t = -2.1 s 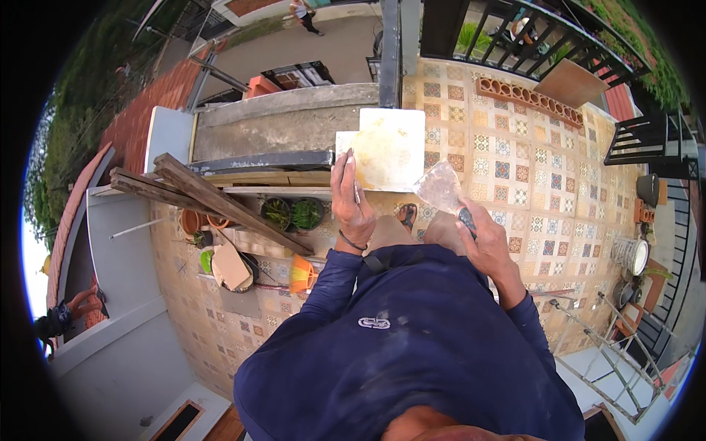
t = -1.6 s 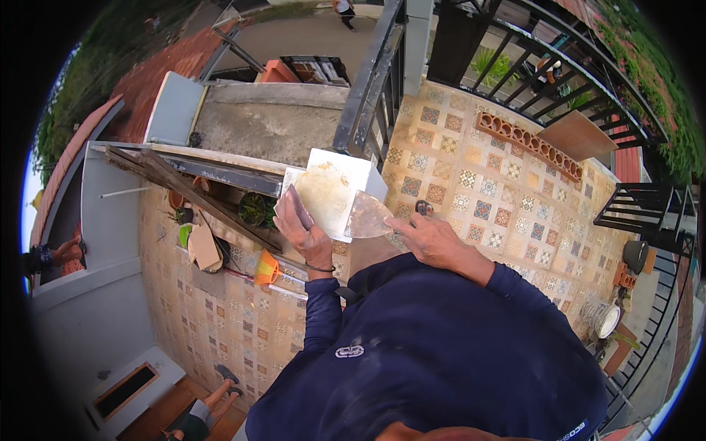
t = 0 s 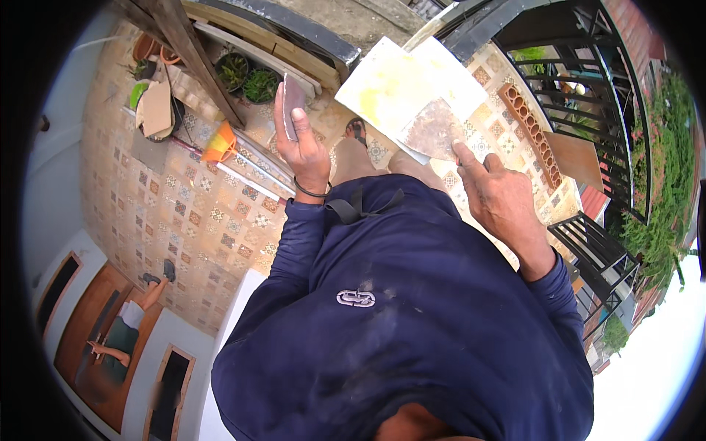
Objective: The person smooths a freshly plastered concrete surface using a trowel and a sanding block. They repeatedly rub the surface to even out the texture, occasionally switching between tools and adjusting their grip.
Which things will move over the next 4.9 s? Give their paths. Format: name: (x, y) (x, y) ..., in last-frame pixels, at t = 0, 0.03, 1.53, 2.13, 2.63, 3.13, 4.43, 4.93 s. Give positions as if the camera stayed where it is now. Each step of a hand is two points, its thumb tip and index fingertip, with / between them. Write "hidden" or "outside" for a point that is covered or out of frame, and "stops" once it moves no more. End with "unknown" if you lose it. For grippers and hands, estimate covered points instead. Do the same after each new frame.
metal scraper trowel with grey and red handle: (445, 141) (438, 134) (419, 93) (425, 106) (395, 91) (382, 117) (497, 160) (499, 156)
folded brown sandpaper: (293, 105) (293, 103) (306, 97) (289, 104) (300, 106) (298, 109) (384, 74) (429, 104)
left hand: (294, 105)/(284, 83) (294, 104)/(283, 82) (309, 100)/(309, 80) (288, 108)/(287, 90) (300, 108)/(296, 91) (299, 115)/(293, 97) (411, 81)/(394, 46) (453, 116)/(449, 79)
right hand: (458, 163)/(451, 135) (457, 162)/(450, 134) (438, 111)/(429, 86) (442, 126)/(428, 95) (432, 129)/(415, 94) (412, 144)/(395, 113) (505, 185)/(510, 160) (506, 180)/(512, 156)

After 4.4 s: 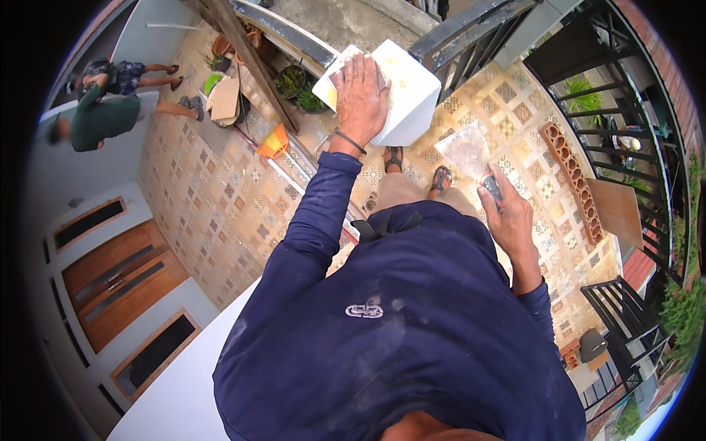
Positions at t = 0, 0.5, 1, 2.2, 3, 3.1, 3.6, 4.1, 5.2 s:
metal scraper trowel with grey and red handle: (474, 163) (478, 159) (441, 133) (402, 113) (414, 130) (417, 142) (442, 159) (435, 143) (421, 133)
folded brown sandpaper: (362, 79) (400, 104) (321, 90) (344, 72) (341, 69) (340, 67) (371, 76) (386, 73) (393, 93)
left hand: (387, 86)/(369, 56) (427, 117)/(419, 81) (334, 92)/(312, 72) (357, 89)/(367, 69) (355, 83)/(364, 66) (352, 82)/(363, 65) (379, 105)/(409, 92) (397, 99)/(428, 86) (402, 123)/(433, 105)
right hand: (483, 191)/(492, 165) (485, 185)/(494, 161) (453, 168)/(451, 137) (392, 130)/(412, 111) (406, 159)/(440, 135) (405, 168)/(435, 154) (436, 160)/(439, 157) (435, 133)/(434, 133) (425, 115)/(423, 117)

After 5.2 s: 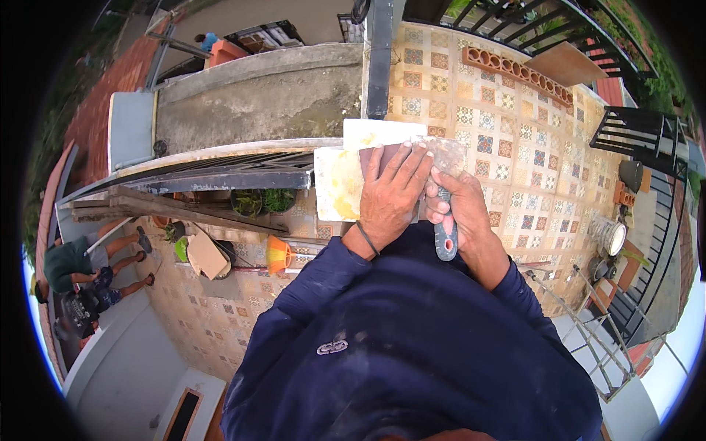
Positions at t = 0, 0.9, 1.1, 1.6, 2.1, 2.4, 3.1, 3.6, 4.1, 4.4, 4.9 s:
metal scraper trowel with grey and red handle: (442, 183) (444, 174) (445, 176) (445, 176) (446, 180) (445, 177) (443, 171) (445, 163) (474, 130) (477, 121) (486, 136)
folded brown sandpaper: (386, 164) (384, 154) (385, 157) (385, 158) (386, 166) (383, 162) (380, 161) (380, 158) (409, 162) (354, 164) (385, 194)
left hand: (414, 183)/(430, 150) (413, 177)/(427, 146) (417, 177)/(431, 149) (417, 175)/(433, 146) (418, 181)/(433, 150) (415, 177)/(429, 147) (419, 178)/(425, 148) (410, 169)/(424, 138) (426, 178)/(438, 144) (381, 165)/(364, 134) (408, 191)/(393, 163)
right hand: (433, 165)/(431, 167) (434, 160)/(432, 162) (437, 160)/(434, 161) (434, 158)/(431, 160) (435, 163)/(432, 163) (433, 160)/(429, 160) (432, 159)/(428, 160) (429, 148)/(427, 150) (471, 124)/(468, 129) (474, 122)/(476, 124) (490, 140)/(485, 145)

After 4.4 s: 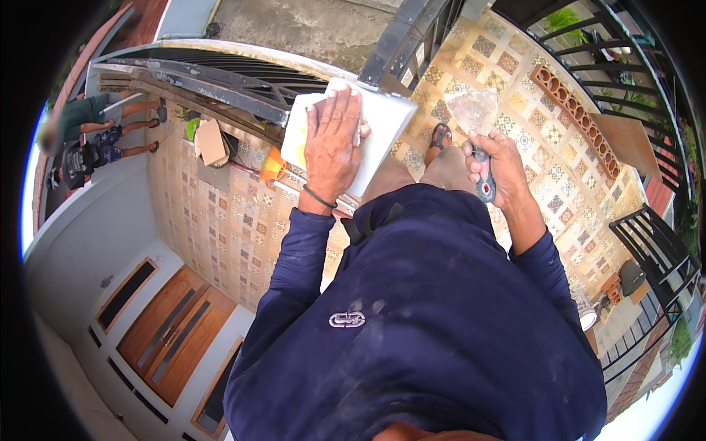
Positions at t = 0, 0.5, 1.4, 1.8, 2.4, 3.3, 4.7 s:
metal scraper trowel with grey and red handle: (478, 132) (474, 151) (436, 202) (421, 207) (404, 194) (289, 340) (367, 185)
folded brown sandpaper: (334, 119) (349, 158) (330, 192) (321, 178) (309, 191) (330, 202) (368, 216)
left hand: (361, 130)/(355, 96) (375, 165)/(368, 134) (366, 181)/(330, 175) (347, 165)/(317, 165) (316, 178)/(307, 178) (332, 192)/(328, 190) (380, 204)/(339, 177)
right hand: (473, 132)/(476, 134) (475, 157)/(470, 159) (434, 208)/(432, 205) (419, 212)/(418, 209) (397, 208)/(398, 192) (315, 391)/(287, 350) (365, 186)/(369, 192)

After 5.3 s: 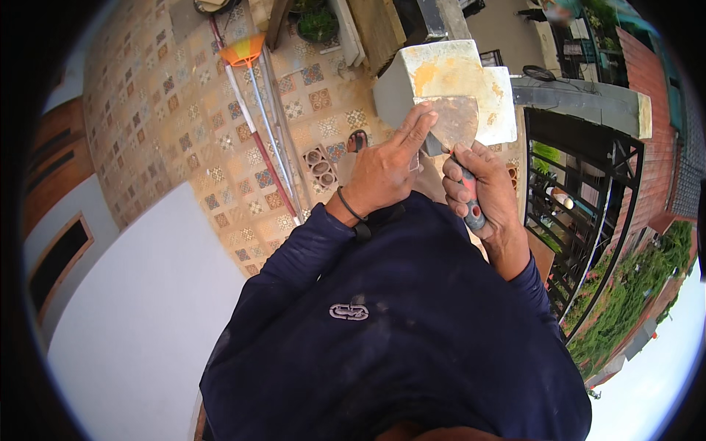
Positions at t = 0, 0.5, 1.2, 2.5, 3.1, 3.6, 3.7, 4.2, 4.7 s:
metal scraper trowel with grey and red handle: (457, 143) (454, 145) (447, 117) (449, 114) (447, 107) (448, 109) (449, 109) (456, 107) (456, 109)
folded brown sandpaper: (416, 162) (414, 162) (412, 135) (410, 133) (409, 127) stops
left hand: (417, 167)/(433, 110) (414, 166)/(435, 109) (412, 151)/(426, 91) (405, 132)/(424, 72) (404, 126)/(421, 66) (405, 142)/(427, 84) (405, 141)/(427, 84) (403, 135)/(428, 79) (403, 128)/(426, 73)
right hand: (462, 145)/(454, 149) (456, 138)/(447, 144) (456, 118)/(444, 123) (448, 103)/(438, 110) (445, 99)/(437, 107) (454, 115)/(442, 120) (454, 113)/(441, 119) (457, 111)/(445, 116) (453, 102)/(441, 106)

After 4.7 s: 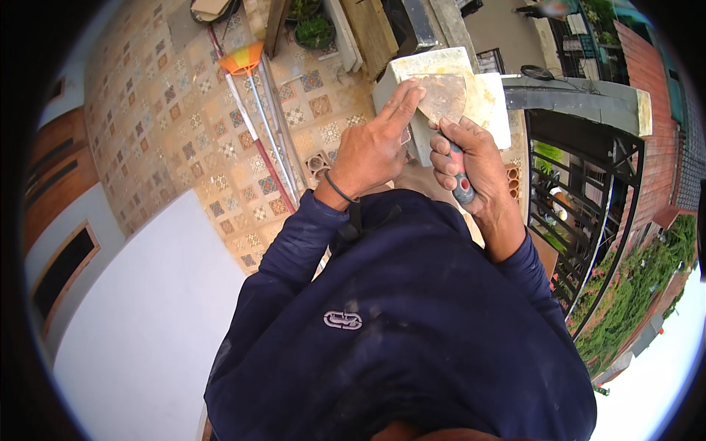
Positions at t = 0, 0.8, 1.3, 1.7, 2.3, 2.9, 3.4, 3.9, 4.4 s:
metal scraper trowel with grey and red handle: (447, 120) (438, 105) (436, 102) (436, 117) (431, 117) (452, 107) (479, 148) (486, 160) (481, 185)
folded brown sandpaper: (405, 137) (401, 124) (401, 120) (400, 137) (399, 136) (366, 96) (366, 80) (356, 85) (400, 111)
left hand: (397, 139)/(417, 83) (395, 134)/(413, 77) (395, 138)/(412, 78) (393, 140)/(411, 79) (395, 137)/(409, 77) (365, 97)/(371, 55) (360, 78)/(370, 66) (364, 83)/(365, 67) (406, 129)/(396, 96)
right hand: (444, 113)/(433, 117) (436, 106)/(426, 112) (438, 106)/(427, 112) (431, 111)/(423, 119) (426, 109)/(418, 115) (448, 105)/(443, 109) (473, 149)/(468, 150) (470, 166)/(470, 174) (463, 194)/(464, 190)

